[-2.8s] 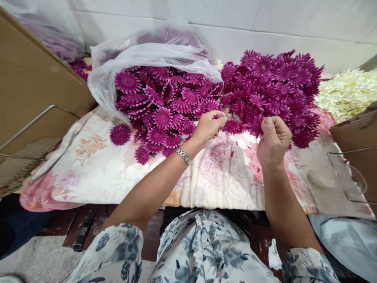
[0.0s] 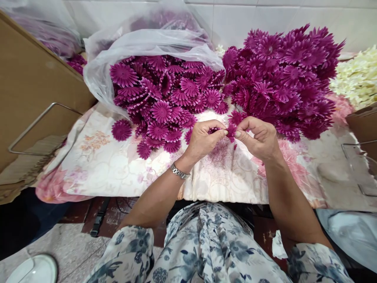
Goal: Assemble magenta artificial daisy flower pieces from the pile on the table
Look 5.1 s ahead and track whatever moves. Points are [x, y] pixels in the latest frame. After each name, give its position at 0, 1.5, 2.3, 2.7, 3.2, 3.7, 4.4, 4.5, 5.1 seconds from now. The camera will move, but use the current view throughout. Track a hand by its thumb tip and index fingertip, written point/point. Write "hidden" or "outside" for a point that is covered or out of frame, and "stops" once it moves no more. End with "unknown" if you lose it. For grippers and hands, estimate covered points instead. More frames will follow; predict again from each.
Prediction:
stack of magenta daisy petal layers: [229, 132] [223, 137] [219, 141] stops
left hand: [227, 131]/[227, 135] [224, 122]/[229, 128] [218, 131]/[220, 135] [215, 132]/[217, 135] [219, 134]/[219, 140] [214, 132]/[216, 136] [220, 134]/[216, 142] [219, 133]/[216, 140] [222, 135]/[218, 142]
right hand: [233, 132]/[238, 138] [222, 138]/[229, 127] [237, 125]/[230, 122] [229, 131]/[232, 118] [226, 134]/[217, 127] [260, 114]/[263, 107] [228, 132]/[218, 127] [234, 129]/[225, 122] [223, 135]/[219, 133]

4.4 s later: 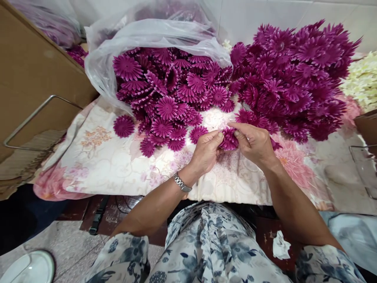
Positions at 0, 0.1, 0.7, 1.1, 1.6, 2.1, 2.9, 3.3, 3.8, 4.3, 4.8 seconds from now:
stack of magenta daisy petal layers: [229, 139] [229, 139] [229, 139] [228, 138] [225, 138] [234, 145] [232, 144] [231, 142] [231, 139] stops
left hand: [231, 133]/[225, 140] [229, 132]/[224, 139] [232, 133]/[227, 141] [229, 132]/[224, 139] [226, 128]/[221, 138] [235, 136]/[236, 139] [231, 137]/[232, 141] [233, 133]/[228, 143] [233, 135]/[231, 138] [227, 133]/[230, 132] [229, 135]/[232, 130]
right hand: [236, 131]/[227, 126] [243, 128]/[234, 120] [231, 134]/[227, 131] [253, 122]/[245, 114] [249, 120]/[256, 133] [243, 123]/[259, 139] [235, 133]/[230, 134] [286, 106]/[290, 99] [229, 138]/[229, 138] [229, 136]/[227, 131] [233, 135]/[231, 140]

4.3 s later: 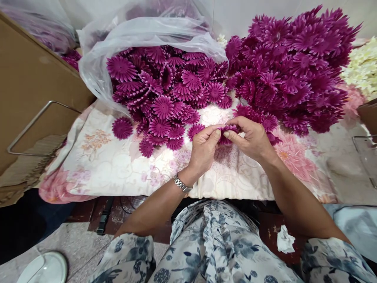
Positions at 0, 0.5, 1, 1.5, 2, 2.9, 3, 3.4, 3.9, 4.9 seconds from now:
stack of magenta daisy petal layers: [227, 134] [226, 134] [221, 132] [223, 134] [207, 126] [211, 129] [215, 131] [219, 135] [226, 138] [228, 137]
left hand: [224, 129]/[227, 128] [226, 131]/[229, 126] [220, 130]/[226, 123] [220, 129]/[225, 127] [205, 121]/[207, 118] [210, 124]/[212, 121] [213, 125]/[216, 122] [219, 129]/[220, 126] [220, 128]/[228, 132] [228, 131]/[231, 132]
right hand: [226, 132]/[224, 127] [231, 131]/[229, 136] [240, 123]/[233, 117] [257, 114]/[269, 96] [249, 115]/[245, 118] [271, 130]/[273, 124] [268, 137]/[269, 134] [284, 129]/[281, 128] [233, 138]/[236, 136] [242, 129]/[242, 134]

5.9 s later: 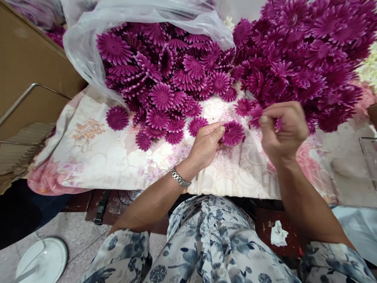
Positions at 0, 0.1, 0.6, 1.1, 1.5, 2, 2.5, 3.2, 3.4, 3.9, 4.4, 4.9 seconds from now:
single magenta daisy petal layer: [256, 116] [283, 103] hidden hidden hidden hidden hidden hidden hidden hidden hidden hidden
left hand: [230, 126]/[232, 128] [228, 125]/[231, 129] [234, 130]/[237, 131] [229, 126]/[233, 126] [235, 129]/[239, 127] [236, 131]/[239, 128] [231, 132]/[236, 126] [228, 130]/[234, 123] [231, 131]/[237, 125] [233, 131]/[238, 124] [235, 133]/[240, 124] [229, 131]/[236, 124]
right hand: [266, 116]/[263, 118] [284, 107]/[282, 108] [233, 132]/[233, 135] [290, 104]/[287, 109] [229, 134]/[230, 133] [239, 129]/[238, 132] [245, 128]/[246, 124] [291, 105]/[290, 104] [245, 127]/[249, 124] [235, 131]/[234, 135] [235, 131]/[234, 133] [238, 130]/[237, 135]

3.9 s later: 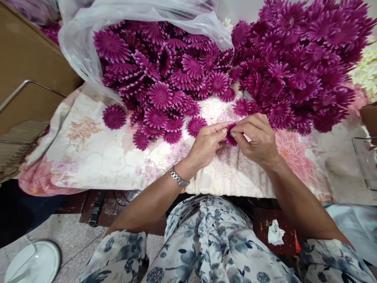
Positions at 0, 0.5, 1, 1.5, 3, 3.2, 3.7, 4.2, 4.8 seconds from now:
right hand: [233, 131]/[232, 134] [233, 130]/[232, 133] [236, 130]/[235, 134] [306, 101]/[307, 91] [373, 175]/outside [248, 162]/[248, 141] [238, 152]/[234, 137] [230, 136]/[231, 138] [240, 125]/[238, 129]

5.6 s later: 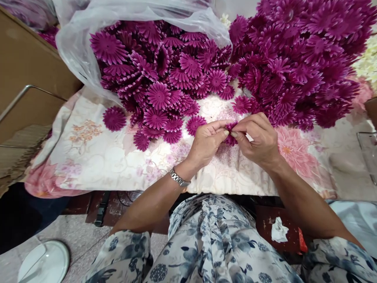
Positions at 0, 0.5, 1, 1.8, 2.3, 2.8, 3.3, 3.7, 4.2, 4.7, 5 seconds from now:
left hand: [234, 133]/[236, 124] [230, 130]/[234, 124] [230, 129]/[234, 124] [237, 132]/[235, 129] [236, 134]/[229, 135] [241, 128]/[226, 136] [238, 128]/[226, 135] [237, 128]/[232, 131] [241, 135]/[232, 135] [235, 133]/[227, 134] [238, 131]/[227, 133]
right hand: [232, 132]/[233, 135] [274, 110]/[279, 99] [233, 132]/[232, 129] [238, 124]/[244, 137] [239, 130]/[238, 126] [241, 128]/[243, 129] [289, 104]/[293, 89] [233, 135]/[238, 134] [242, 124]/[251, 142] [293, 98]/[315, 79] [266, 114]/[268, 105]

